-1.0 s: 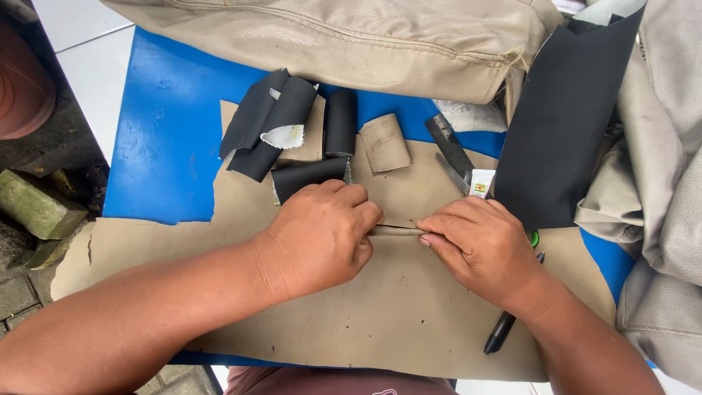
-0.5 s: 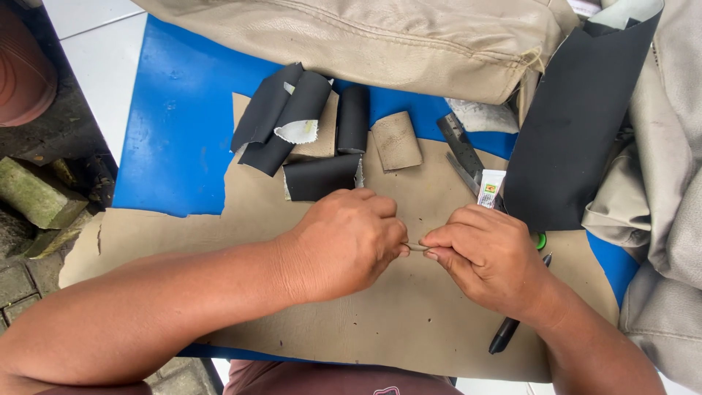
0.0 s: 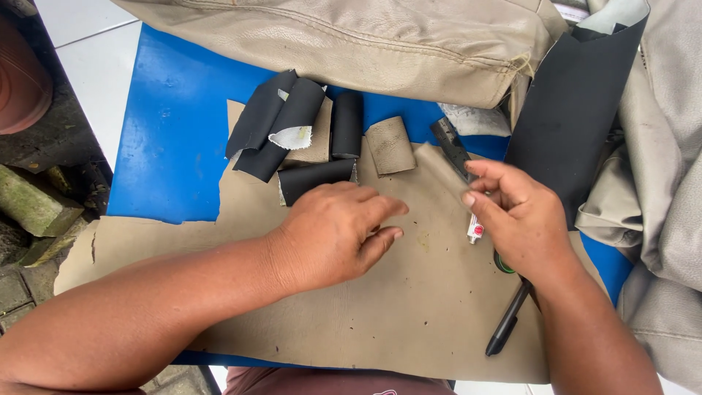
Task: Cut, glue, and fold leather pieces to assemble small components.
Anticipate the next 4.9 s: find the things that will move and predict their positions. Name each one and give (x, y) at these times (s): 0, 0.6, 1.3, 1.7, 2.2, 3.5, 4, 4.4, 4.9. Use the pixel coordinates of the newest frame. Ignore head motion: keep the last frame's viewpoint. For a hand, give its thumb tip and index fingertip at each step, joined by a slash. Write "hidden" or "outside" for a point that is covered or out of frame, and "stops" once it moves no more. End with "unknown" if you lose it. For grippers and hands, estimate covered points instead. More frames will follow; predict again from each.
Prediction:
long folded beige leather strip: (443, 172) (432, 154) (426, 140) (418, 135) (412, 217) (414, 232) (415, 218) (417, 228) (419, 245)
left hand: (395, 228)/(398, 208) (394, 246)/(393, 232) (393, 245)/(389, 234) (394, 243)/(398, 226) (384, 212)/(389, 205) (397, 230)/(376, 244) (400, 235)/(384, 242) (392, 249)/(384, 222) (394, 260)/(377, 262)
right hand: (471, 197)/(468, 168) (450, 179)/(449, 167) (451, 159)/(447, 154) (427, 172)/(441, 140) (453, 205)/(451, 217) (433, 247)/(426, 231) (436, 229)/(426, 213) (447, 218)/(428, 201) (440, 234)/(431, 226)

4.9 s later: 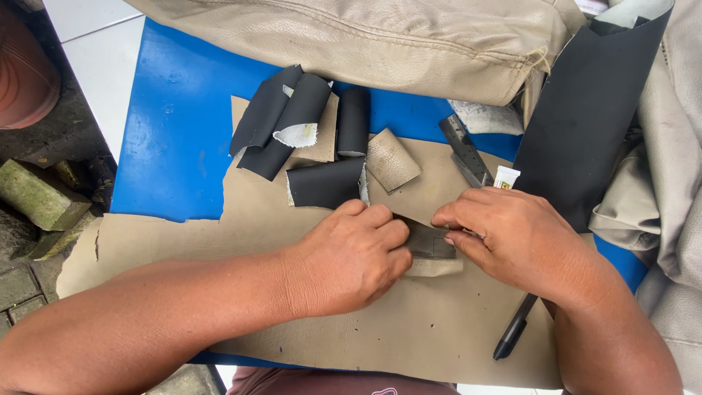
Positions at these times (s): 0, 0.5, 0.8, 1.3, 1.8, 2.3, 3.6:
long folded beige leather strip: (428, 246) (424, 259) (423, 259) (420, 258) (422, 257) (422, 255) (422, 231)
left hand: (403, 261)/(385, 263) (401, 260)/(408, 244) (410, 259)/(384, 265) (408, 289)/(385, 258) (404, 290)/(401, 256) (414, 275)/(394, 260) (410, 238)/(400, 219)
right hand: (450, 235)/(440, 227) (443, 251)/(434, 258) (445, 254)/(444, 266) (441, 272)/(437, 266) (444, 269)/(454, 279) (451, 264)/(457, 269) (443, 243)/(430, 224)

